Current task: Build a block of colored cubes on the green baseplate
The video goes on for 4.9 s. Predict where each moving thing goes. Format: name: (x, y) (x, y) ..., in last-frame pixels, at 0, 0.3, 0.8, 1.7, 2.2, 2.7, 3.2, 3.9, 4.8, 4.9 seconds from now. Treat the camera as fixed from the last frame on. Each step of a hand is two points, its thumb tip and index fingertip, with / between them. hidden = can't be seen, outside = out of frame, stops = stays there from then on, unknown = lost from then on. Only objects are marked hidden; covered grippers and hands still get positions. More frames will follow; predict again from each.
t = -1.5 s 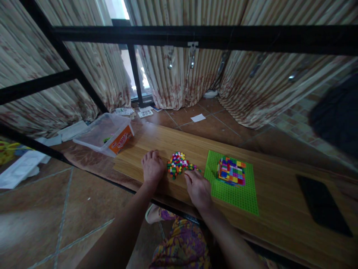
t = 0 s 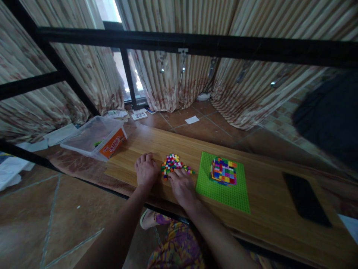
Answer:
small colored cube: hidden hidden (176, 173) (241, 175) (239, 172) (228, 165) (225, 164) (224, 165) stops
right hand: (170, 178)/(169, 179) (172, 177)/(170, 179) (176, 177)/(174, 180) (247, 174)/(243, 172) (242, 171)/(240, 169) (231, 166)/(226, 166) (227, 165)/(223, 165) (226, 166)/(221, 165) (227, 170)/(220, 166) (226, 170)/(219, 166)

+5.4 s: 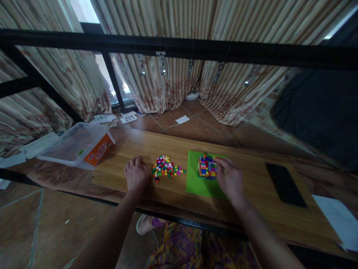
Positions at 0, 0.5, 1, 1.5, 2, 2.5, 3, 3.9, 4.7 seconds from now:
small colored cube: hidden hidden hidden (168, 176) (213, 166) (210, 161) (214, 160) (211, 160) (194, 176)
right hand: (217, 163)/(211, 161) (173, 185)/(168, 185) (168, 178)/(167, 177) (170, 178)/(166, 179) (214, 169)/(210, 167) (212, 162)/(207, 162) (216, 161)/(213, 160) (212, 159)/(211, 160) (197, 176)/(193, 176)

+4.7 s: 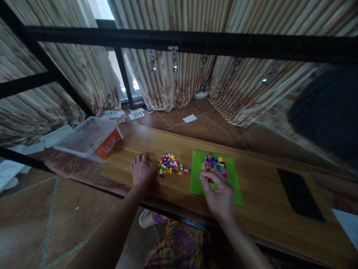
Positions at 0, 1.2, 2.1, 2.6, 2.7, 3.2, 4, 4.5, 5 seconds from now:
small colored cube: (200, 176) (200, 174) (217, 163) (217, 162) (217, 162) (215, 162) (214, 161) hidden hidden
right hand: (204, 177)/(200, 176) (203, 175)/(199, 174) (218, 164)/(214, 162) (217, 163)/(215, 163) (217, 163)/(215, 163) (216, 162)/(213, 162) (215, 161)/(213, 163) (206, 169)/(202, 169) (189, 173)/(187, 169)

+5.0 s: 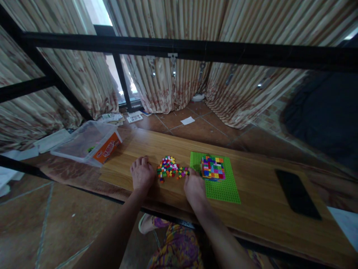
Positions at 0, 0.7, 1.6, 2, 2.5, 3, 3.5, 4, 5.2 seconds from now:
small green cube: (188, 173) (215, 175) (215, 164) (213, 163) (214, 163) (213, 163) stops
right hand: (189, 176)/(186, 171) (215, 176)/(212, 173) (216, 165)/(213, 161) (215, 163)/(213, 162) (214, 163)/(214, 162) (214, 163)/(214, 162) (214, 163)/(214, 160) (212, 163)/(213, 161) (211, 161)/(212, 161)

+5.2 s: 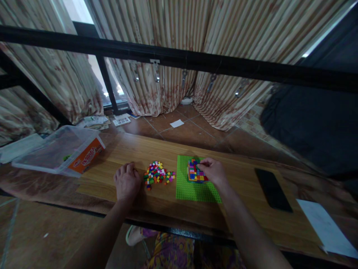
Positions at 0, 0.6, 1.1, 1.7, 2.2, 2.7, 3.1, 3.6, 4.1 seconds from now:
pile of loose colored cubes: (157, 174) (157, 174) (157, 174) (157, 174) (157, 174) (157, 174) (157, 174) (164, 175) (168, 176)
left hand: (134, 171)/(134, 166) (134, 171)/(134, 166) (134, 171)/(134, 166) (135, 172)/(135, 167) (135, 171)/(135, 166) (135, 170)/(136, 167) (138, 167)/(139, 165) (161, 162)/(163, 162) (164, 163)/(167, 165)
right hand: (198, 165)/(199, 165) (210, 170)/(212, 166) (206, 203)/(215, 190) (214, 202)/(219, 192) (214, 201)/(219, 191) (214, 198)/(218, 190) (215, 199)/(219, 190) (179, 188)/(171, 174) (176, 182)/(169, 176)

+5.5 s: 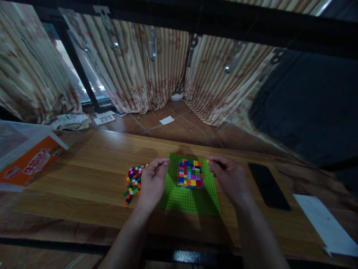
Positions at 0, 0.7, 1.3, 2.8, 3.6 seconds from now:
small yellow cube: (208, 161) (191, 172) (191, 172) (189, 174) (188, 176)
left hand: (170, 162)/(172, 164) (178, 168)/(180, 167) (179, 171)/(182, 170) stops
right hand: (209, 161)/(206, 159) (194, 171)/(190, 172) (192, 173)/(189, 172) (191, 174)/(188, 175) (191, 176)/(188, 179)

